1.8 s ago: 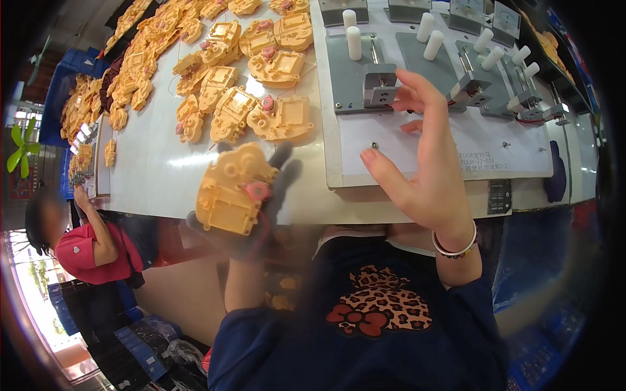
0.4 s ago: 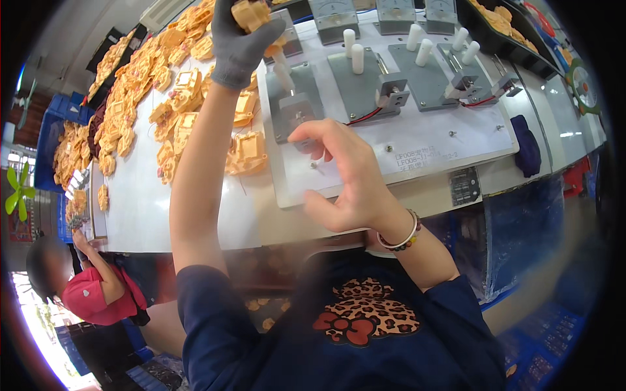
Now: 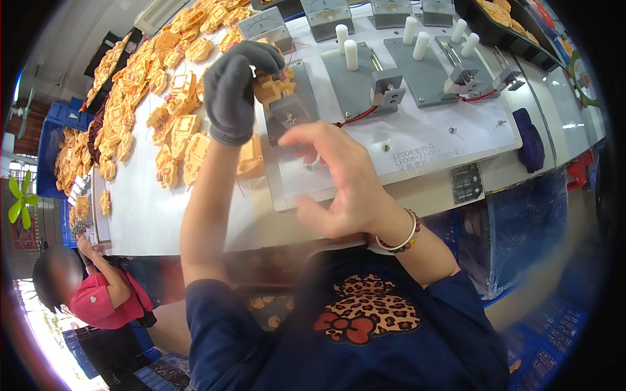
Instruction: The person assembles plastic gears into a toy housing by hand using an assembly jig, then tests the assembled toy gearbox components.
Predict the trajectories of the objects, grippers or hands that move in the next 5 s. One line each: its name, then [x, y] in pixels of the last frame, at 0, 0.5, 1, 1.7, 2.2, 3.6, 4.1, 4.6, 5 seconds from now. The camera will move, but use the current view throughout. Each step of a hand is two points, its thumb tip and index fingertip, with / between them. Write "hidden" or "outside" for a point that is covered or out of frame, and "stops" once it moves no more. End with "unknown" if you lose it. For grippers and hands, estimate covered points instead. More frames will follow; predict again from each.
yellow plastic toy gearbox: [273, 84] [279, 74] [279, 74] [342, 94] hidden hidden [275, 76] stops
yellow plastic toy gearbox: [249, 156] [249, 156] [192, 169] [269, 113] [354, 68] [347, 108] [353, 50] stops
gray spring-loaded jig clamp: [295, 133] [298, 120] [298, 120] [359, 142] hidden [291, 122] stops
gray spring-loaded jig clamp: [390, 94] [390, 94] [390, 94] [390, 94] [394, 118] [369, 158] [394, 95] stops
left hand: [239, 62]/[270, 69] [261, 169]/[252, 137] [159, 170]/[193, 140] [292, 2]/outside [349, 92]/[399, 51] outside [424, 33]/[410, 35] outside [241, 127]/[228, 102]
right hand: [303, 190]/[288, 135] [376, 180]/[406, 116] [384, 152]/[390, 96] [390, 168]/[393, 118] [385, 167]/[388, 116] [451, 132]/[458, 97] [456, 141]/[463, 101] [455, 113]/[493, 74] [460, 115]/[492, 74]

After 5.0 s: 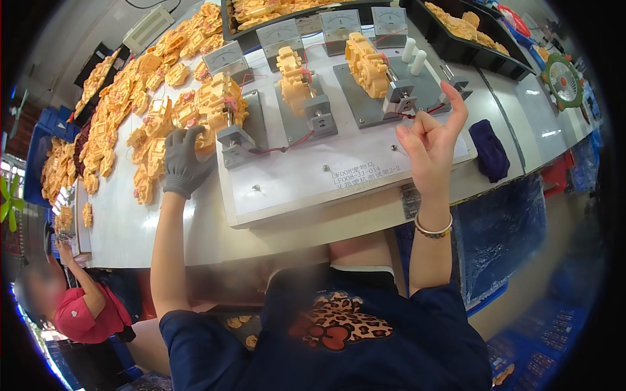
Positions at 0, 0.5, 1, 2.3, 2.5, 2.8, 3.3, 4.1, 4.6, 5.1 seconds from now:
yellow plastic toy gearbox: [203, 143] [198, 158] [168, 35] [416, 58] [417, 61] stops
gray spring-loaded jig clamp: [459, 89] [459, 96] [462, 103] [461, 106] [458, 100] [459, 92] stops
left hand: [209, 150]/[197, 127] [211, 172]/[206, 145] [137, 78]/[148, 24] [397, 56]/[430, 34] [403, 59]/[429, 35] [384, 140]/[415, 104] [259, 182]/[255, 172] [247, 195]/[243, 189] [326, 176]/[320, 166] [304, 173]/[301, 166]
right hand: [401, 129]/[436, 85] [447, 110]/[462, 92] [446, 120]/[458, 101] [443, 126]/[453, 104] [443, 121]/[458, 85] [452, 114]/[484, 89] [457, 121]/[490, 101] [457, 135]/[457, 133] [396, 152]/[402, 140] [403, 144]/[407, 137]

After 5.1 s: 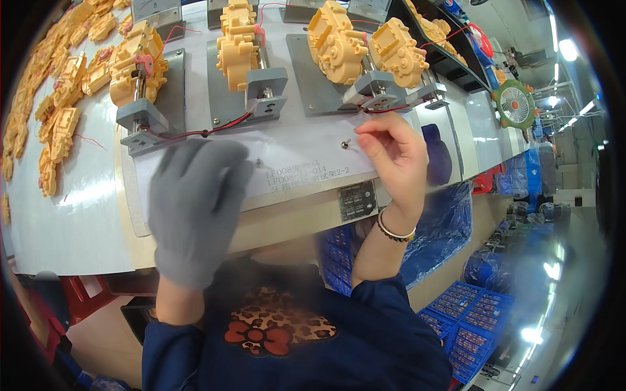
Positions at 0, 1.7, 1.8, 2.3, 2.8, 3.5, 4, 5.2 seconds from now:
dark purple cloth: [437, 155] [437, 155] [518, 244] [469, 182] [429, 143] [418, 163] [421, 157] [428, 147]
left hand: [232, 167]/[229, 157] [170, 180]/[163, 181] unknown

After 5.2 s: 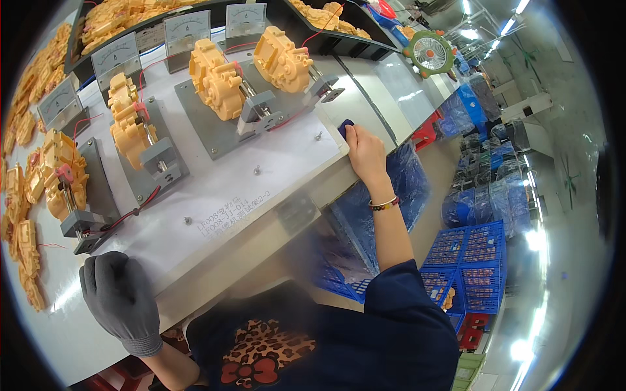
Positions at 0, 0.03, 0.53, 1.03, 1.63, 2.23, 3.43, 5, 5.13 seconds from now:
dark purple cloth: [347, 131] [346, 131] [446, 164] [347, 139] [349, 139] [348, 141] [340, 141] [391, 140] [375, 133]
left hand: [124, 267]/[121, 270] [124, 268]/[120, 271] [120, 273]/[115, 276] [126, 267]/[120, 267] [126, 266]/[122, 267] [121, 266]/[117, 270] [251, 172]/[237, 156] [302, 129]/[292, 127] [283, 127]/[273, 126]
right hand: [347, 128]/[350, 138] [347, 128]/[350, 138] [337, 137]/[346, 115] [342, 142]/[345, 135] [342, 141]/[346, 135] [339, 143]/[344, 136] [335, 148]/[340, 139] [330, 143]/[350, 121] [316, 139]/[336, 117]

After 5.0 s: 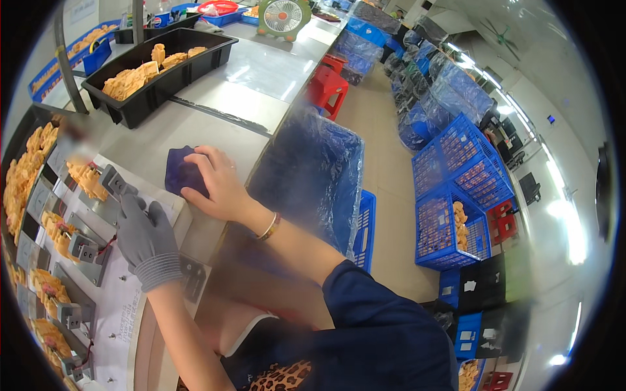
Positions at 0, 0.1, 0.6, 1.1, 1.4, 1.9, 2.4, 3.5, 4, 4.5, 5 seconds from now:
dark purple cloth: [186, 172] [162, 184] [165, 183] [174, 177] [166, 181] [177, 173] [177, 173] [163, 171] [180, 177] [175, 180] [179, 175]
left hand: [142, 210]/[134, 216] [128, 221]/[121, 228] [135, 234]/[126, 237] [108, 319]/[105, 325] [107, 347]/[106, 353] [122, 325]/[115, 331] [123, 286]/[120, 287] outside [112, 386]/outside stops
right hand: [176, 198]/[180, 163] [164, 204]/[167, 171] [168, 201]/[172, 169] [180, 191]/[183, 161] [174, 193]/[177, 163] [184, 182]/[189, 154] [185, 184]/[189, 156] [182, 193]/[162, 170] [182, 191]/[191, 189] [181, 196]/[182, 189] [184, 195]/[185, 188]

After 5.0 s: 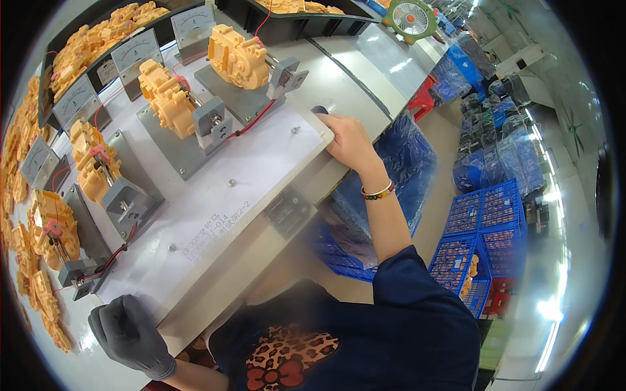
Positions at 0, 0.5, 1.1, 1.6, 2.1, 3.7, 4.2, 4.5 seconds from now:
dark purple cloth: [321, 112] [318, 119] [328, 121] [327, 122] [319, 123] [323, 123] [329, 123] [330, 123]

